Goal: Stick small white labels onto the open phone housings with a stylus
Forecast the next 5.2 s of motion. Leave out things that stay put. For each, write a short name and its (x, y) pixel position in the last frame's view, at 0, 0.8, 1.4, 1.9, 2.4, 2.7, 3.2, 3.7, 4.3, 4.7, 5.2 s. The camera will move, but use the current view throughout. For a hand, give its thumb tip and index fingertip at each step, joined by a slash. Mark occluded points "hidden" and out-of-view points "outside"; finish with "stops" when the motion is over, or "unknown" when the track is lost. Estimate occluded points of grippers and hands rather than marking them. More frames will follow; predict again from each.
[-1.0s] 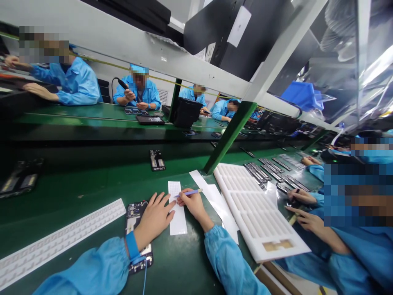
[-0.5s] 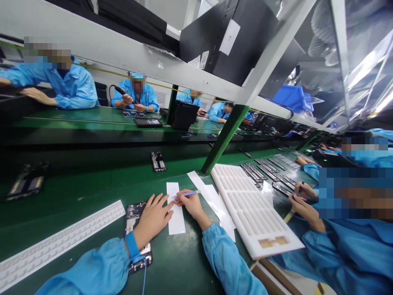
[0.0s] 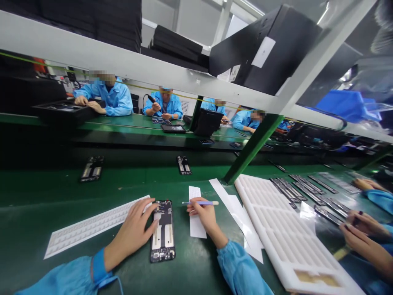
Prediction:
purple stylus: (203, 203) (176, 205) (190, 198) (84, 220) (85, 224) (81, 225) (179, 228) (189, 248) stops
left hand: (159, 218)/(162, 205) (156, 229)/(157, 210) (151, 236)/(155, 214) (52, 250)/(66, 227) (56, 255)/(67, 230) (57, 254)/(68, 229) (82, 259)/(88, 232) (155, 268)/(161, 246) (154, 274)/(160, 253) (153, 273)/(161, 256) (152, 271)/(163, 258)
right hand: (190, 199)/(190, 201) (162, 206)/(165, 207) (173, 195)/(175, 197) (56, 231)/(67, 232) (61, 235)/(65, 236) (54, 234)/(64, 235) (157, 229)/(160, 228) (173, 247)/(171, 247) (174, 248)/(171, 249) (174, 249)/(171, 250) (173, 247)/(171, 246)

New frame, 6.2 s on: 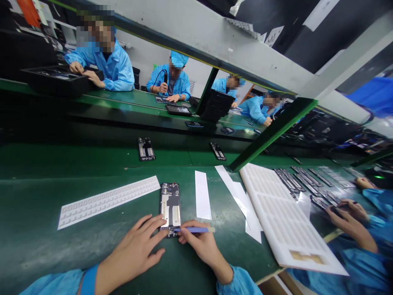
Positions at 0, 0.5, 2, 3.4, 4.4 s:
purple stylus: (195, 229) (208, 203) (226, 190) (214, 185) (219, 185)
open black phone housing: (170, 209) (172, 210) (199, 146) stops
open black phone housing: (146, 148) (146, 148) (166, 160) (172, 215) (172, 215)
left hand: (161, 246)/(170, 233) (175, 241)/(181, 219) (174, 180)/(173, 180) (198, 199)/(198, 189) (160, 208)/(164, 199)
right hand: (181, 229)/(179, 230) (198, 200)/(195, 199) (217, 183)/(214, 184) (205, 182)/(203, 184) (208, 182)/(205, 184)

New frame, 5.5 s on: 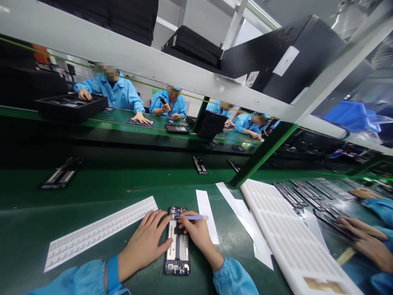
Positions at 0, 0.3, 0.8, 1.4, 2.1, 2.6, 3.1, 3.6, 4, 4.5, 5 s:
purple stylus: (193, 217) (206, 217) (164, 191) (168, 192) (168, 191) (168, 191) (168, 190) (191, 209) (215, 269) (207, 273) (207, 275)
left hand: (169, 238)/(173, 219) (170, 238)/(175, 219) (140, 241)/(144, 223) (163, 227)/(160, 205) (161, 223)/(158, 209) (161, 223)/(159, 210) (161, 222)/(158, 209) (159, 223)/(160, 211) (159, 278)/(171, 260) (161, 286)/(175, 272) (163, 285)/(178, 266)
right hand: (180, 214)/(179, 217) (190, 209)/(189, 211) (150, 193)/(153, 195) (157, 195)/(158, 196) (157, 193)/(159, 195) (156, 194)/(157, 196) (157, 193)/(157, 195) (180, 203)/(178, 203) (197, 259)/(192, 257) (190, 265)/(185, 264) (190, 265)/(185, 265)

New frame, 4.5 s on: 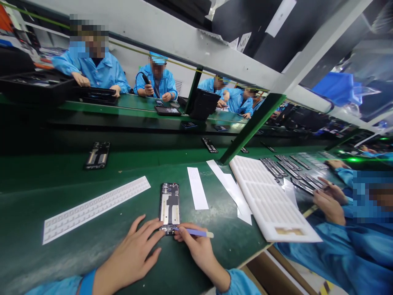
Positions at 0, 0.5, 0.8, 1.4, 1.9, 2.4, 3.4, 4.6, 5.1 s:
purple stylus: (194, 232) (194, 233) (195, 233) (194, 230) (194, 234) (191, 234) (212, 182) hidden (219, 182)
open black phone housing: (170, 209) (170, 209) (170, 209) (170, 209) (170, 209) (170, 209) (169, 192) (168, 149) (168, 149)
open black phone housing: (98, 155) (98, 155) (98, 155) (98, 155) (98, 155) (98, 155) (98, 155) (148, 175) (170, 203)
left hand: (155, 245)/(166, 234) (156, 244)/(169, 229) (160, 246)/(171, 231) (162, 251)/(168, 230) (161, 250)/(167, 233) (161, 249)/(167, 233) (180, 209)/(182, 203) (162, 190)/(162, 188) (190, 202)/(190, 196)
right hand: (179, 228)/(176, 227) (179, 227)/(175, 228) (179, 227)/(175, 228) (180, 227)/(178, 224) (177, 229)/(174, 230) (176, 231)/(173, 232) (206, 176)/(204, 177) unknown

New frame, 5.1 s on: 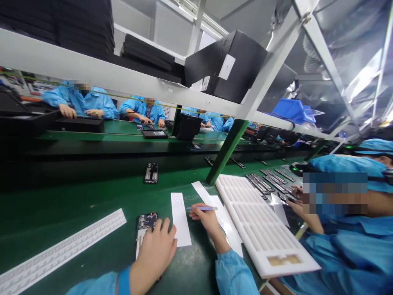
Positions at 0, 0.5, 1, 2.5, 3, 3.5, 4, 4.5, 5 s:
purple stylus: (203, 208) (199, 206) (199, 206) (165, 220) (163, 220) (175, 214) (132, 203) (137, 201) (136, 202)
open black phone housing: (146, 242) (148, 250) stops
left hand: (172, 237)/(174, 228) (182, 226)/(183, 212) (182, 226)/(184, 212) (140, 250)/(144, 221) (140, 251)/(144, 225) (134, 258)/(141, 232) (87, 258)/(96, 235) (116, 234)/(122, 220) (116, 233)/(122, 219)
right hand: (192, 205)/(191, 208) (189, 202)/(189, 206) (188, 203)/(189, 206) (150, 220)/(153, 222) (148, 222)/(151, 224) (160, 210)/(163, 211) (116, 209)/(121, 210) (122, 209)/(125, 209) (121, 209)/(123, 210)

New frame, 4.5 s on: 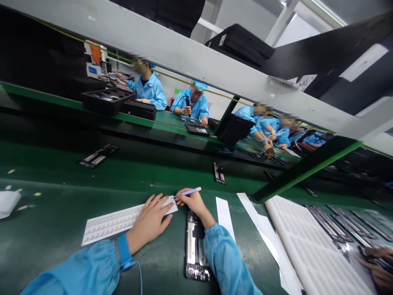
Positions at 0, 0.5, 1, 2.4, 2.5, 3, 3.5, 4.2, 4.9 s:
purple stylus: (189, 192) (188, 193) (218, 218) (234, 284) (234, 284) (232, 285) stops
left hand: (170, 215)/(174, 205) (170, 215)/(174, 204) (172, 221)/(178, 210) (190, 286)/(197, 268) (190, 286)/(198, 269) (190, 286)/(198, 273) (190, 286)/(198, 273) (191, 287)/(196, 274) (190, 285)/(201, 270)
right hand: (176, 195)/(177, 196) (176, 195)/(176, 195) (202, 211)/(199, 211) (215, 273)/(209, 271) (214, 273)/(208, 271) (213, 273)/(207, 271) (212, 275)/(208, 267) (212, 273)/(207, 272) (213, 276)/(208, 274)

